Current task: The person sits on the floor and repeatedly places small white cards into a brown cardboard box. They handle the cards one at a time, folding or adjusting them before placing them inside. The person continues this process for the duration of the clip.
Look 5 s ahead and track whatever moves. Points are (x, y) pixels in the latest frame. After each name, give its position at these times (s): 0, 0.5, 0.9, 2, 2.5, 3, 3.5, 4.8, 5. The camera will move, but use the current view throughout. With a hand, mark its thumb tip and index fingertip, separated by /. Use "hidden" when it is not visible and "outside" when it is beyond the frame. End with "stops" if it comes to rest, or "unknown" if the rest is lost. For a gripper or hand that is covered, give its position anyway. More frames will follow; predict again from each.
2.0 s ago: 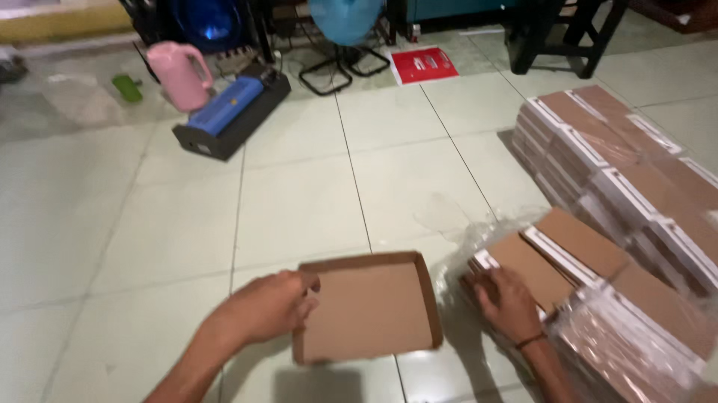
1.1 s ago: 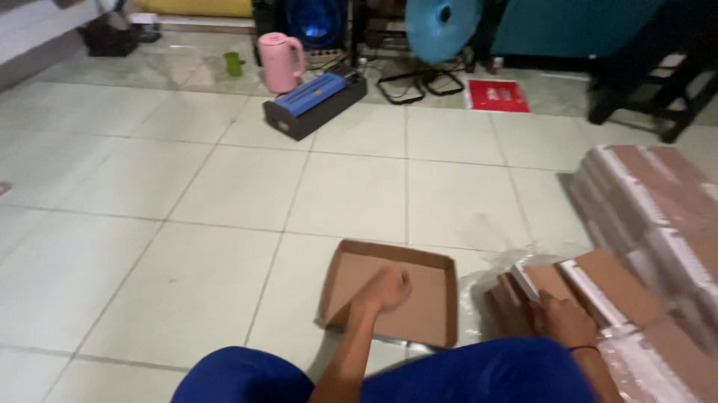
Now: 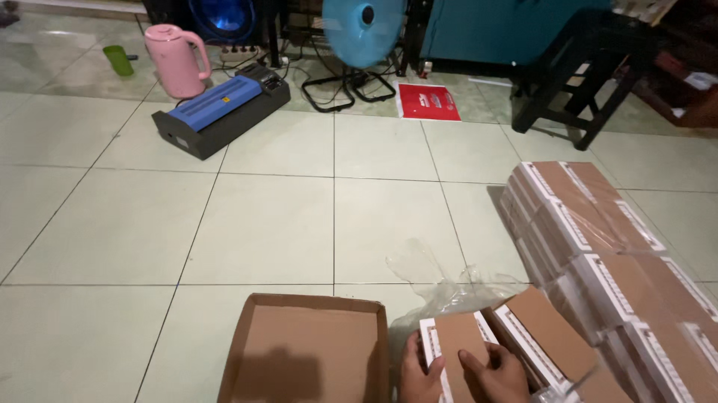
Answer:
white booklet with ornate border: (462, 358) (342, 375) (304, 390) (289, 396) (265, 390) (317, 389) outside outside outside
brown paper cover: (463, 356) (353, 373) (313, 389) (340, 389) (305, 378) (320, 382) (290, 396) outside (319, 401)
left hand: (442, 362)/(423, 332) (334, 389)/(316, 370) (293, 393)/(291, 383) (271, 384)/(273, 367) (245, 386)/(246, 372) outside/(225, 364) outside/(266, 394) outside outside
right hand: (463, 359)/(475, 357) (361, 388)/(369, 367) (312, 393)/(338, 365) outside/(347, 394) outside/(333, 384) (344, 399)/(352, 383) outside outside/(313, 380) outside/(326, 382)

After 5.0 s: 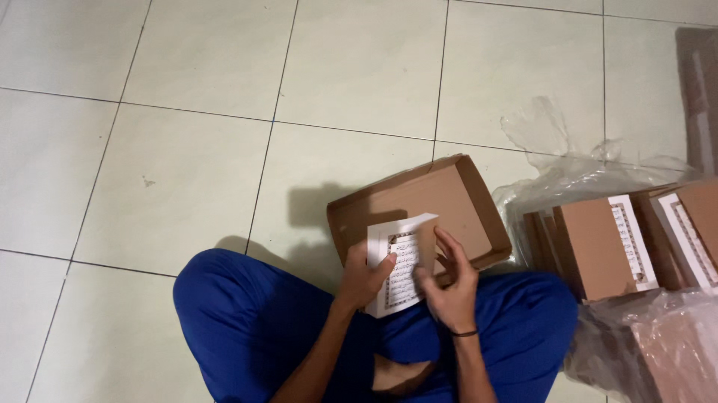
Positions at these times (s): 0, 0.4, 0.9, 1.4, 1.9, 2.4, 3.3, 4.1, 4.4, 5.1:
white booklet with ornate border: (401, 264) (399, 265) (388, 267) (387, 266) (385, 271) (363, 251) (373, 257) (373, 236) (375, 238) (392, 246)
brown paper cover: (427, 252) (434, 269) (439, 272) (437, 268) (442, 268) (418, 237) (432, 228) (432, 218) (439, 219) (464, 235)
left hand: (394, 261)/(389, 267) (398, 260)/(391, 257) (394, 258)/(383, 248) (393, 256)/(380, 248) (386, 255)/(376, 253) (359, 233)/(348, 242) (365, 234)/(355, 240) (379, 247)/(357, 226) (381, 252)/(359, 225) (399, 266)/(377, 238)
right hand: (422, 275)/(437, 237) (436, 253)/(438, 251) (426, 249)/(440, 253) (424, 249)/(430, 264) (429, 244)/(435, 247) (402, 254)/(418, 243) (421, 248)/(441, 238) (432, 260)/(433, 274) (440, 263)/(441, 269) (445, 245)/(463, 240)

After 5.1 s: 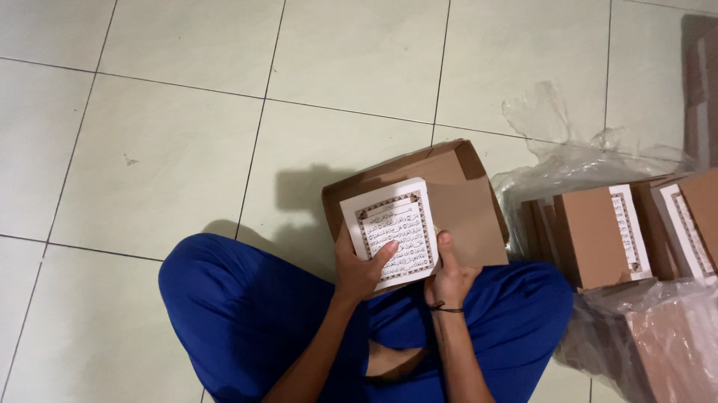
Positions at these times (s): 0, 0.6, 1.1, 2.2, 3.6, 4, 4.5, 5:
white booklet with ornate border: (390, 234) (394, 239) (399, 244) (386, 247) (376, 235) (391, 224) (391, 233) (380, 240)
brown paper cover: (466, 224) (468, 231) (478, 230) (410, 229) (440, 214) (445, 214) (449, 223) (443, 225)
left hand: (398, 254)/(375, 224) (400, 259)/(377, 227) (403, 267)/(384, 238) (396, 265)/(417, 264) (377, 235)/(363, 223) (385, 243)/(369, 229) (384, 241)/(369, 230) (385, 243)/(369, 239)
right hand: (445, 233)/(463, 229) (449, 235)/(471, 230) (469, 240)/(477, 232) (437, 260)/(437, 232) (424, 250)/(431, 245) (433, 223)/(444, 224) (428, 225)/(442, 248) (429, 226)/(439, 237)

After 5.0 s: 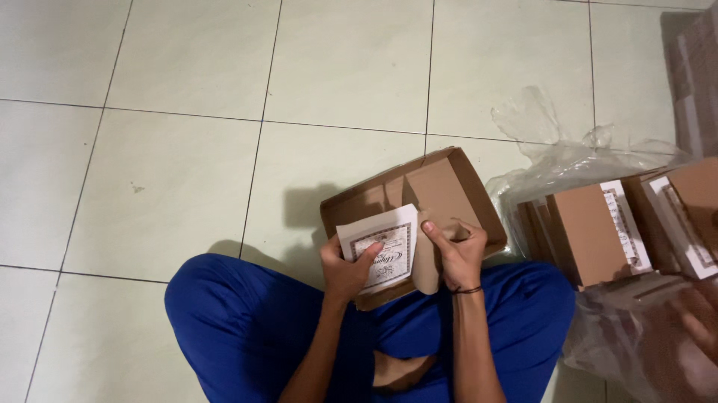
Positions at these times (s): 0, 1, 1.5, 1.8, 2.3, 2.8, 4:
white booklet with ornate border: (379, 249) (355, 238) (361, 239) (348, 234) (332, 224) (386, 232) (395, 287)
brown paper cover: (438, 229) (422, 210) (431, 221) (446, 212) (395, 239) (334, 225) (334, 225)
left hand: (384, 251)/(368, 249) (373, 240)/(330, 218) (374, 249)/(341, 222) (361, 250)/(326, 231) (334, 236)/(301, 218) (365, 240)/(352, 239) (399, 290)/(392, 280)
right hand: (426, 232)/(436, 242) (409, 238)/(417, 232) (413, 238)/(426, 233) (459, 220)/(468, 217) (406, 239)/(437, 232) (420, 241)/(423, 226) (423, 257)/(420, 249)

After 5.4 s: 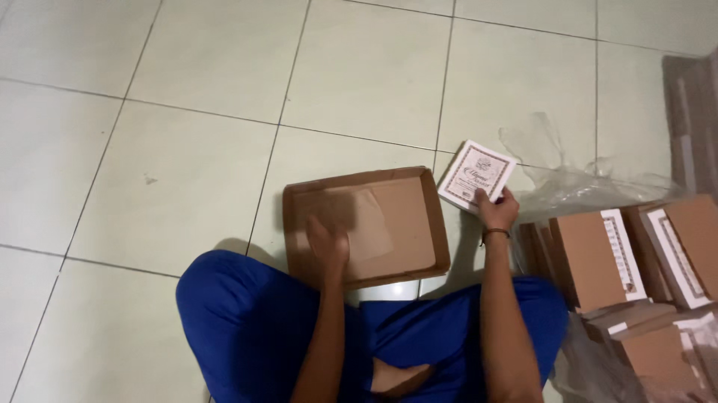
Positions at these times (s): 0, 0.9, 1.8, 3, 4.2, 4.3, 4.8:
white booklet with brown cover: (599, 259) (598, 258) (384, 229) (396, 241) (395, 251) (393, 249) (388, 255)
left hand: (339, 225)/(310, 216) (407, 250)/(406, 238) (350, 236)/(340, 220) (386, 270)/(344, 187) (401, 255)/(388, 240) (401, 257)/(380, 239) (399, 258)/(375, 235)
right hand: (471, 186)/(499, 180) (563, 271)/(588, 240) (376, 279)/(382, 275) (436, 261)/(423, 249) (423, 229)/(431, 230) stops

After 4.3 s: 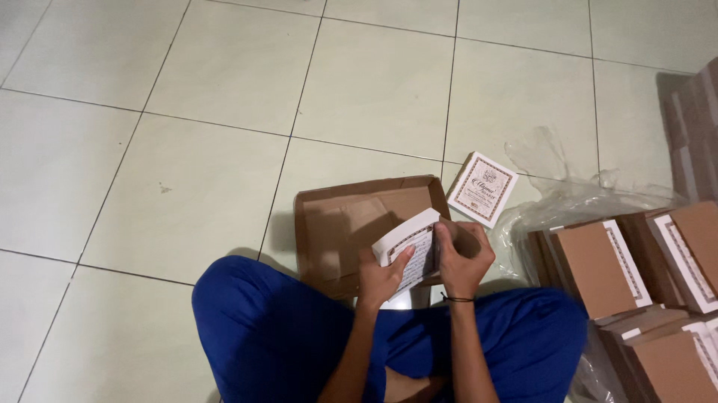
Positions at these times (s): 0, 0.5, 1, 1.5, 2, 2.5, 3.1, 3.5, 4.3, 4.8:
white booklet with brown cover: (407, 253) (403, 259) (382, 246) (379, 248) (384, 253) (391, 254) (394, 253) (395, 256) (421, 243) (403, 244)
left hand: (415, 262)/(393, 245) (413, 263)/(389, 240) (385, 237)/(374, 235) (375, 239)/(358, 245) (385, 247)/(377, 241) (392, 249)/(384, 240) (391, 264)/(372, 246) (397, 265)/(365, 243) (419, 278)/(422, 276) (395, 247)/(391, 263)
right hand: (440, 230)/(451, 234) (438, 231)/(447, 233) (440, 251)/(444, 256) (425, 252)/(426, 252) (419, 251)/(435, 243) (436, 241)/(449, 237) (445, 243)/(457, 235) (444, 245)/(442, 244) (454, 258)/(449, 241) (439, 250)/(439, 240)

